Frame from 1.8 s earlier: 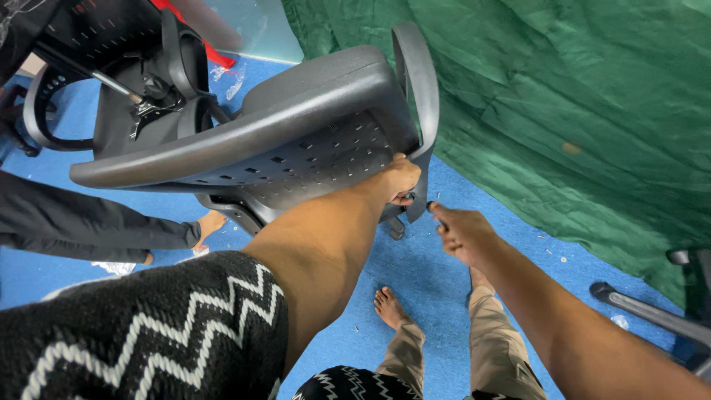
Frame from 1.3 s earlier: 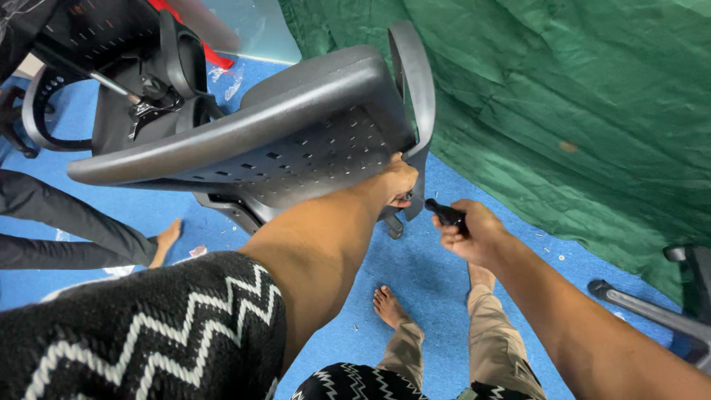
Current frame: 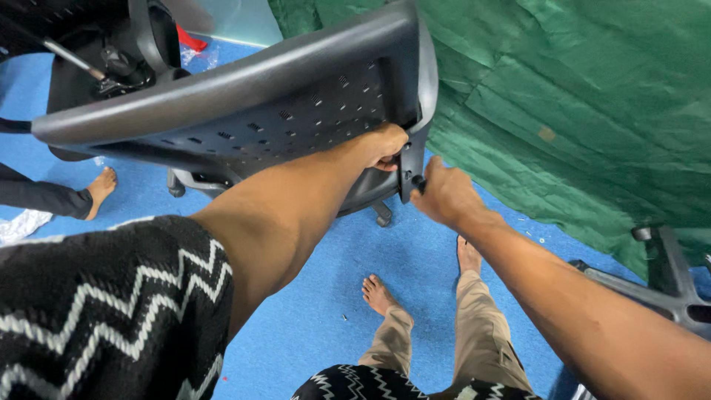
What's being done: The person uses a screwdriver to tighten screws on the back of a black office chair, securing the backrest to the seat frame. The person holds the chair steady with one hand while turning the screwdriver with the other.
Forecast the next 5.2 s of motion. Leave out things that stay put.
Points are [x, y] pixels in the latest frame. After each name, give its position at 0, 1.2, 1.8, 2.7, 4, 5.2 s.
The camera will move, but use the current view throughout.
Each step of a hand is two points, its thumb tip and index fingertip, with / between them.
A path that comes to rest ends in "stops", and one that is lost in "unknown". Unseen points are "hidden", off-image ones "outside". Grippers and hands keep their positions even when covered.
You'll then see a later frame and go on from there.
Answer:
black-handled screwdriver: [419, 182] [435, 176] [425, 182] [418, 170] [458, 170] [441, 178]
left hand: [403, 140]/[405, 146] [398, 150]/[397, 129] [396, 156]/[396, 136] [403, 151]/[407, 148] [421, 136]/[412, 132] [406, 139]/[396, 120]
right hand: [416, 190]/[435, 173] [445, 155]/[442, 187] [430, 173]/[430, 184] [411, 168]/[423, 175] [457, 169]/[465, 158] [454, 172]/[452, 172]

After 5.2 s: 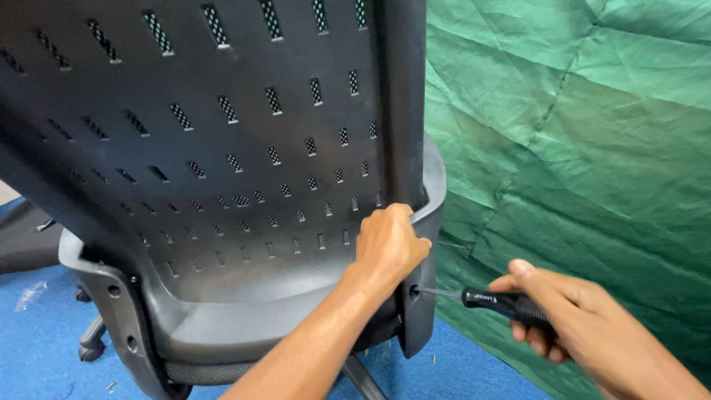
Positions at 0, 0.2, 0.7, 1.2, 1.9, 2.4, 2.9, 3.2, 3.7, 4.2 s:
black-handled screwdriver: [489, 300] [496, 295] [501, 303] [486, 287] [496, 287] [473, 287] [490, 286] [478, 287] [474, 299] [471, 294]
left hand: [424, 245]/[407, 221] [430, 255]/[414, 235] [429, 258]/[414, 229] [421, 241]/[400, 215] [420, 245]/[390, 235] [415, 237]/[393, 222] [416, 256]/[398, 236] [403, 242]/[404, 230] [399, 277]/[400, 264] [411, 263]/[405, 252]
right hand: [510, 284]/[504, 293] [509, 290]/[519, 293] [511, 328]/[520, 304] [495, 288]/[500, 304] [496, 287]/[490, 287] [486, 304]/[493, 275] [509, 316]/[510, 301] [493, 281]/[488, 301] [485, 292]/[491, 306] [506, 323]/[504, 291]

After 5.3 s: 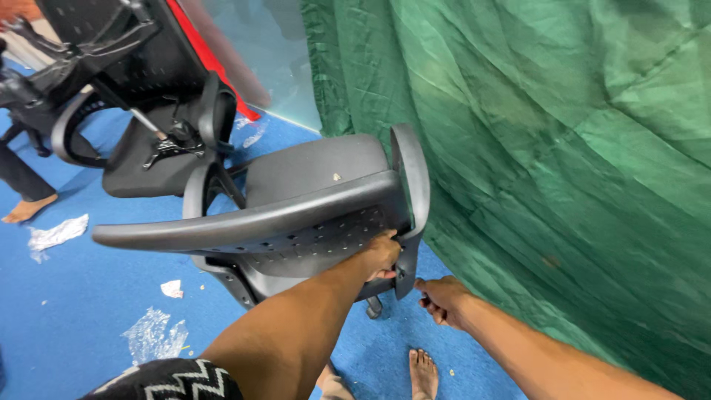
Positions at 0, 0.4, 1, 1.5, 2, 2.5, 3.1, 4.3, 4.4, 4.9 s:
black-handled screwdriver: [421, 284] [421, 285] [420, 291] [427, 291] [423, 301] [424, 283] [433, 292] [415, 274] stops
left hand: [400, 249]/[397, 231] [364, 236]/[370, 234] [362, 231]/[365, 243] [380, 233]/[377, 242] [406, 218]/[395, 238] [400, 216]/[392, 232] [390, 223]/[384, 235] [377, 231]/[373, 242] stops
right hand: [417, 282]/[425, 296] [425, 295]/[432, 290] [419, 294]/[431, 315] [433, 286]/[425, 291] [417, 293]/[420, 297] [425, 282]/[437, 289] [435, 281]/[428, 289] [412, 281]/[430, 270] [417, 270]/[419, 279] [427, 283]/[435, 282]

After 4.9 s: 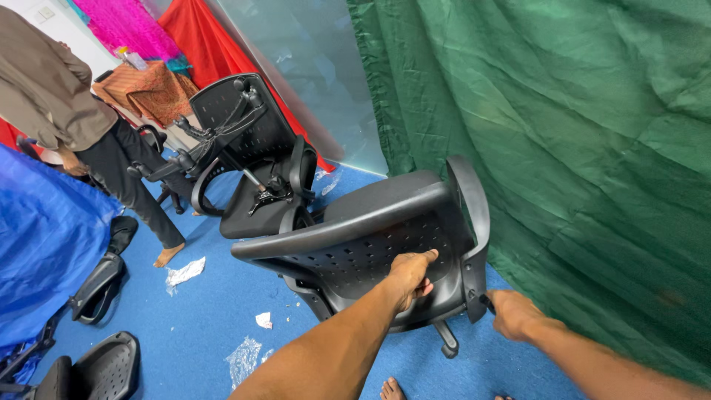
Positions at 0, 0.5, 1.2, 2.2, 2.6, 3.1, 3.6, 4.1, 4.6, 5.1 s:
left hand: [436, 250]/[433, 261] [423, 243]/[423, 253] [417, 243]/[415, 253] [423, 243]/[420, 254] [422, 241]/[420, 250] [423, 243]/[421, 252] [423, 242]/[420, 251] [425, 243]/[422, 252] [425, 251]/[425, 259] [415, 273]/[430, 269]
right hand: [497, 309]/[505, 309] [502, 294]/[504, 301] [497, 318]/[505, 302] [489, 317]/[498, 306] [495, 302]/[499, 311] [495, 318]/[502, 309] [496, 311]/[498, 305] [493, 317]/[501, 293] [495, 317]/[498, 294] [494, 323]/[501, 309]

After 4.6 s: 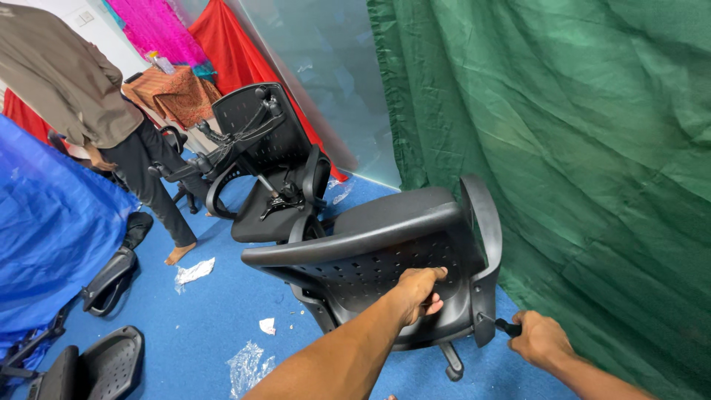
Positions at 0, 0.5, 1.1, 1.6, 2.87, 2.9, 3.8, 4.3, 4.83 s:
black-handled screwdriver: [507, 327] [512, 332] [525, 336] [522, 333] [512, 319] [513, 319] [515, 324] [506, 321] [491, 334]
left hand: [445, 270]/[444, 277] [433, 291]/[448, 288] [429, 282]/[440, 286] [445, 293]/[461, 287] [456, 271]/[461, 278] [455, 272]/[460, 279] [442, 290]/[451, 298] [424, 279]/[431, 284] [423, 275]/[428, 282]
right hand: [513, 343]/[517, 319] [512, 348]/[520, 335] [522, 343]/[532, 350] [518, 344]/[527, 354] [501, 307]/[509, 319] [502, 304]/[509, 316] [511, 324]/[523, 336] [500, 320]/[519, 340] [492, 342]/[504, 337]

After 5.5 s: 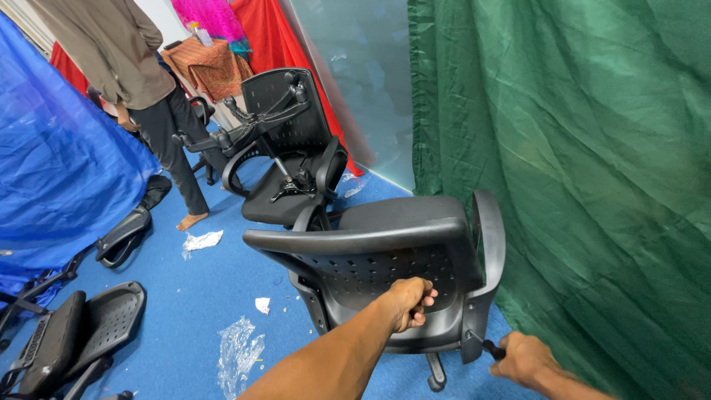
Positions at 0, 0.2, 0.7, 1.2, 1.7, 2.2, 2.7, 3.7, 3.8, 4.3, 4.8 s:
black-handled screwdriver: [492, 349] [497, 346] [499, 347] [498, 351] [499, 348] [503, 350] [499, 350] [509, 370] [511, 367] [512, 363] [519, 362]
left hand: [429, 287]/[431, 294] [428, 287]/[431, 294] [427, 285]/[431, 291] [423, 285]/[426, 291] [428, 284]/[431, 292] [439, 288]/[441, 295] [449, 289]/[452, 299] [483, 312]/[474, 315] [489, 312]/[480, 309] [495, 313]/[486, 295] [501, 303]/[494, 303]
right hand: [496, 369]/[507, 354] [496, 355]/[506, 363] [499, 335]/[508, 360] [499, 338]/[499, 351] [502, 357]/[514, 355] [508, 338]/[504, 351] [498, 346]/[506, 361] [517, 360]/[513, 378] [520, 365]/[516, 374] [514, 382]/[523, 385] [530, 355]/[521, 364]

